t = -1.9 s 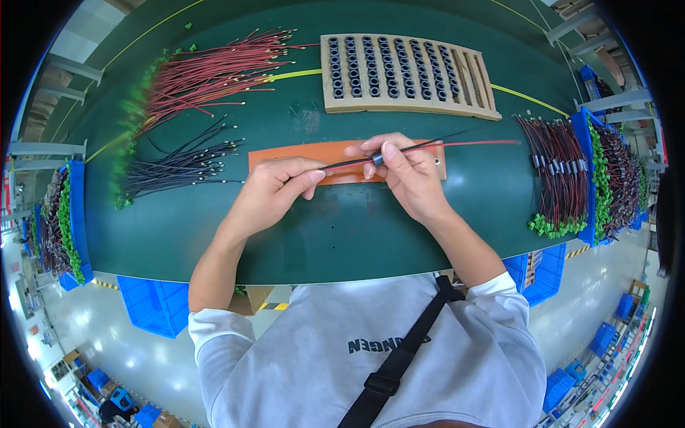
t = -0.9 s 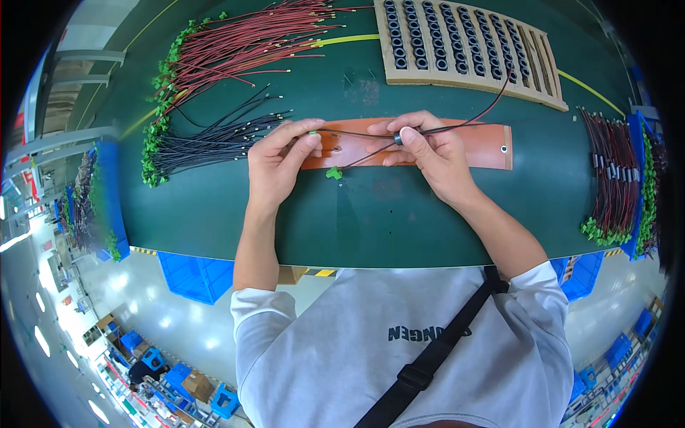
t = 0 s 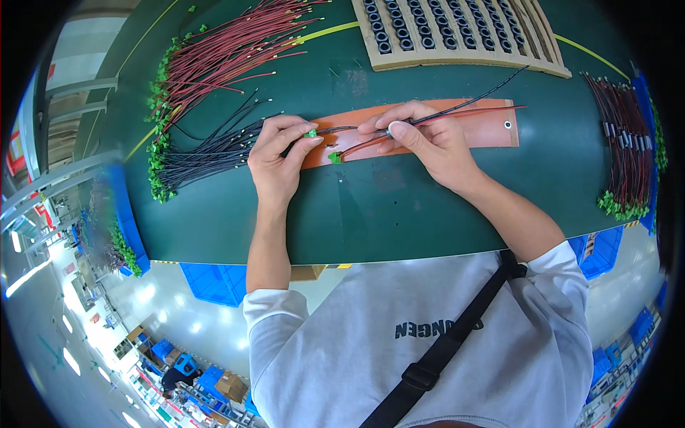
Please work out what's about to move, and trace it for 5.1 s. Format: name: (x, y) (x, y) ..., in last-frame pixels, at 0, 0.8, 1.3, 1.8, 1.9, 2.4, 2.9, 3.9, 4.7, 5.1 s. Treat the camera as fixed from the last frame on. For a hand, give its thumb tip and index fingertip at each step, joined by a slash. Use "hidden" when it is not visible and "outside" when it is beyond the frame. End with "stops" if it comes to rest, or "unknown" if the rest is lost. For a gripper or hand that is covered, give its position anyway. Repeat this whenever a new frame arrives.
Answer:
red and black wire pair with green connectors: (412, 124) (418, 121) (419, 120) (419, 121) (419, 121) (417, 115) (372, 122) (353, 124) (351, 84) (360, 96)
dark cylindrical ferrite core: (392, 132) (393, 127) (392, 128) (394, 128) (394, 128) (396, 118) (381, 138) hidden (389, 135) (388, 134)
left hand: (316, 138)/(313, 124) (324, 144)/(314, 128) (331, 156)/(330, 139) (317, 153)/(316, 141) (315, 153)/(316, 141) (327, 150)/(321, 127) (363, 166)/(389, 146) (260, 134)/(262, 119) (354, 137)/(351, 134) (367, 158)/(362, 156)
right hand: (395, 124)/(377, 126) (394, 124)/(382, 124) (397, 123)/(384, 123) (397, 122)/(385, 125) (397, 121)/(385, 126) (392, 123)/(377, 116) (376, 145)/(369, 130) (385, 134)/(387, 130) (383, 113)/(382, 126) (384, 112)/(383, 124)

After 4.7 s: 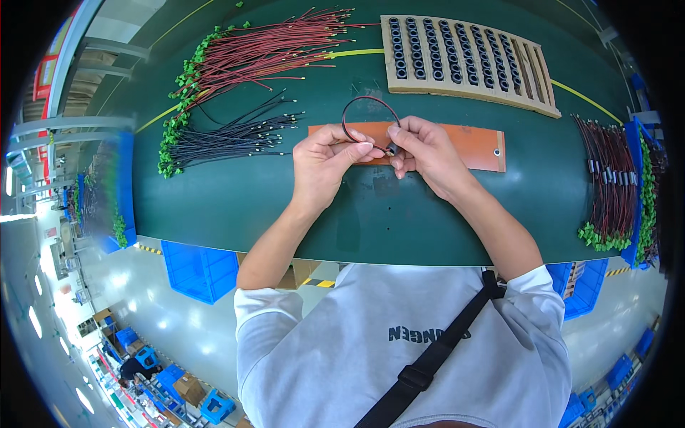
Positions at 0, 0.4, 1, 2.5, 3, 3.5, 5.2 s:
red and black wire pair with green connectors: (369, 98) (375, 110) (374, 111) (432, 144) (435, 145) (432, 148) (406, 145)
dark cylindrical ferrite core: (393, 148) (393, 146) (387, 144) hidden hidden hidden (417, 146)
left hand: (363, 143)/(361, 140) (371, 163)/(367, 160) (388, 159)/(385, 155) (427, 147)/(433, 147) (428, 148)/(432, 149) (429, 150)/(432, 151) (412, 151)/(406, 128)
right hand: (392, 128)/(388, 139) (392, 126)/(389, 138) (398, 136)/(388, 142) (455, 139)/(449, 136) (447, 141)/(445, 144) (444, 139)/(444, 146) (463, 148)/(473, 155)

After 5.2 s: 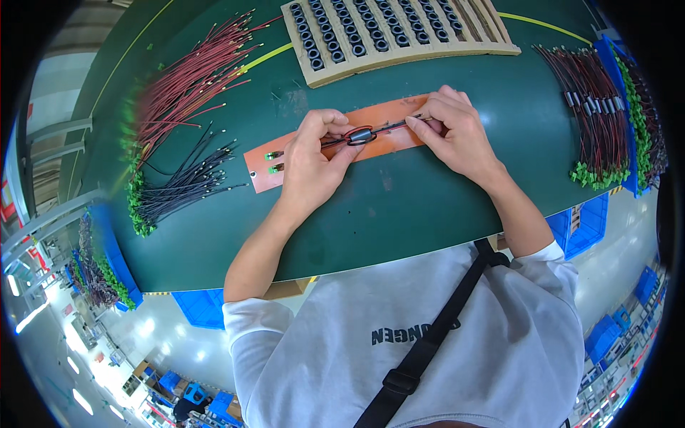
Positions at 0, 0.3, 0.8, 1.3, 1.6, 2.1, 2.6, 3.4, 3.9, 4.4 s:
red and black wire pair with green connectors: (348, 139) (358, 134) (364, 132) (420, 111) (432, 107) (429, 110) (387, 127) (379, 135) (372, 127) (372, 125)
dark cylindrical ferrite core: (361, 136) (372, 130) (376, 129) hidden hidden hidden (376, 132) (366, 141) (360, 131) (362, 129)
left hand: (357, 142)/(341, 121) (369, 138)/(356, 117) (377, 132)/(371, 106) (420, 116)/(415, 122) (422, 114)/(420, 121) (423, 113)/(419, 122) (401, 112)/(400, 104) (369, 153)/(376, 132) (364, 145)/(373, 114) (362, 141)/(371, 111)
right hand: (413, 122)/(427, 126) (425, 119)/(440, 124) (437, 111)/(450, 121) (433, 112)/(446, 120) (457, 87)/(453, 94) (429, 103)/(440, 112) (429, 99)/(441, 107) (427, 99)/(439, 105) (427, 88)/(436, 100) (412, 105)/(406, 104)

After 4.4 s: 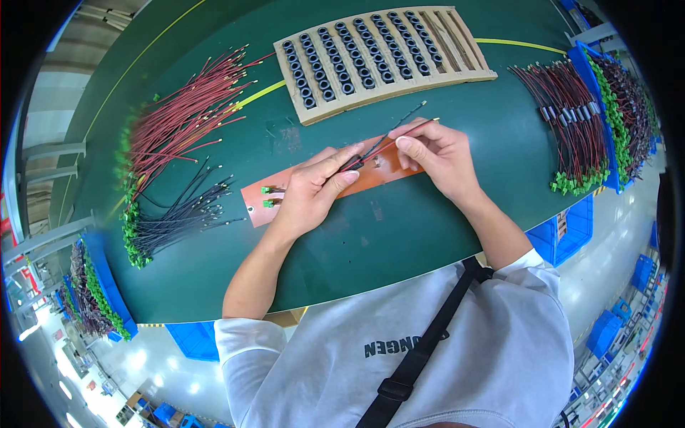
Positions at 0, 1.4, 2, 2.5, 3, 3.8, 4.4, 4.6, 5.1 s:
red and black wire pair with green connectors: (362, 159) (366, 166) (374, 175) (369, 164) (349, 152) (583, 95) (567, 121) hidden hidden
dark cylindrical ferrite core: (352, 164) (354, 170) (366, 180) (359, 168) (338, 163) (584, 96) hidden hidden hidden
left hand: (353, 175)/(360, 146) (356, 180)/(363, 152) (361, 180)/(370, 167) (359, 180)/(368, 155) (334, 174)/(326, 153) (371, 237)/(378, 235) (377, 221)/(389, 214) (380, 219)/(391, 212) (298, 187)/(307, 175)
right hand: (398, 139)/(393, 138) (425, 107)/(399, 124) (415, 111)/(398, 134) (422, 109)/(399, 125) (374, 162)/(356, 142) (584, 109)/(573, 89) (579, 127)/(583, 120) (535, 103)/(538, 95) (441, 56)/(447, 51)

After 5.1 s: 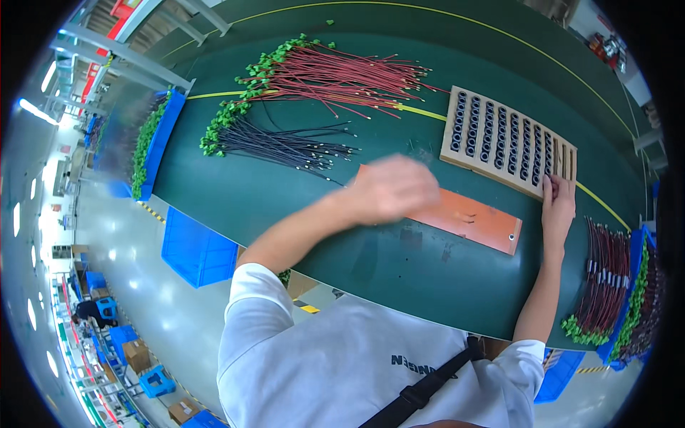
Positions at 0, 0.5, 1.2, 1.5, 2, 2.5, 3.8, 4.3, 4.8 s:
red and black wire pair with green connectors: hidden hidden (292, 132) (243, 96) (277, 176) (382, 229) (378, 234) (379, 241) (385, 253)
dark cylindrical ferrite core: hidden (558, 178) (557, 180) (557, 174) (561, 171) (499, 221) (510, 214) (488, 218) (468, 222)
left hand: (414, 194)/(428, 190) (294, 90)/(307, 79) (293, 131)/(298, 129) (253, 86)/(254, 79) (301, 132)/(305, 126) (455, 242)/(454, 233) (471, 238)/(470, 245) (469, 224)/(473, 230) (471, 238)/(478, 194)
right hand: (550, 178)/(555, 178) (565, 179)/(565, 178) (563, 178)/(563, 177) (564, 171)/(564, 169) (569, 173)/(565, 164) (517, 217)/(500, 208) (525, 215)/(509, 204) (498, 217)/(490, 204) (480, 219)/(486, 189)

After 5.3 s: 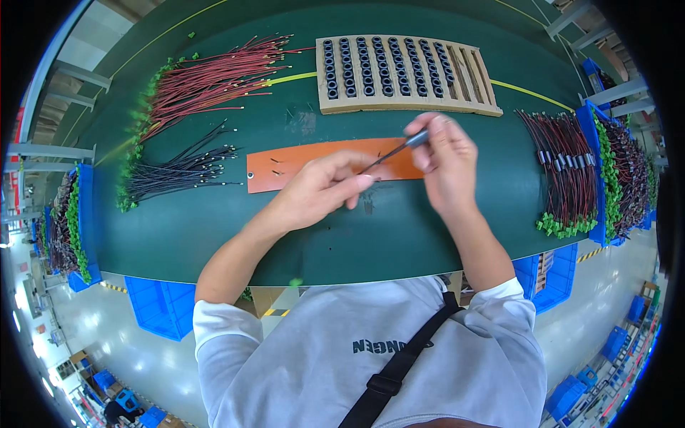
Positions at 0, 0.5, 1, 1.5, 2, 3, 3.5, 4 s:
red and black wire pair with green connectors: (362, 173) (351, 170) (323, 159) (357, 159) (364, 159) (364, 156) (366, 155) (349, 146)
dark cylindrical ferrite core: (417, 139) (365, 166) (336, 154) (336, 160) (332, 161) (336, 162) (335, 163) (326, 157)
left hand: (368, 179)/(371, 161) (338, 181)/(341, 189) (264, 183)/(269, 159) (270, 166)/(270, 154) (276, 170)/(269, 156) (264, 178)/(267, 167) (272, 174)/(271, 166) (274, 172)/(268, 155)
right hand: (439, 122)/(419, 121) (380, 152)/(358, 154) (347, 142)/(324, 148) (347, 151)/(326, 149) (342, 153)/(323, 154) (344, 152)/(332, 157) (341, 154)/(331, 158) (319, 164)/(310, 149)

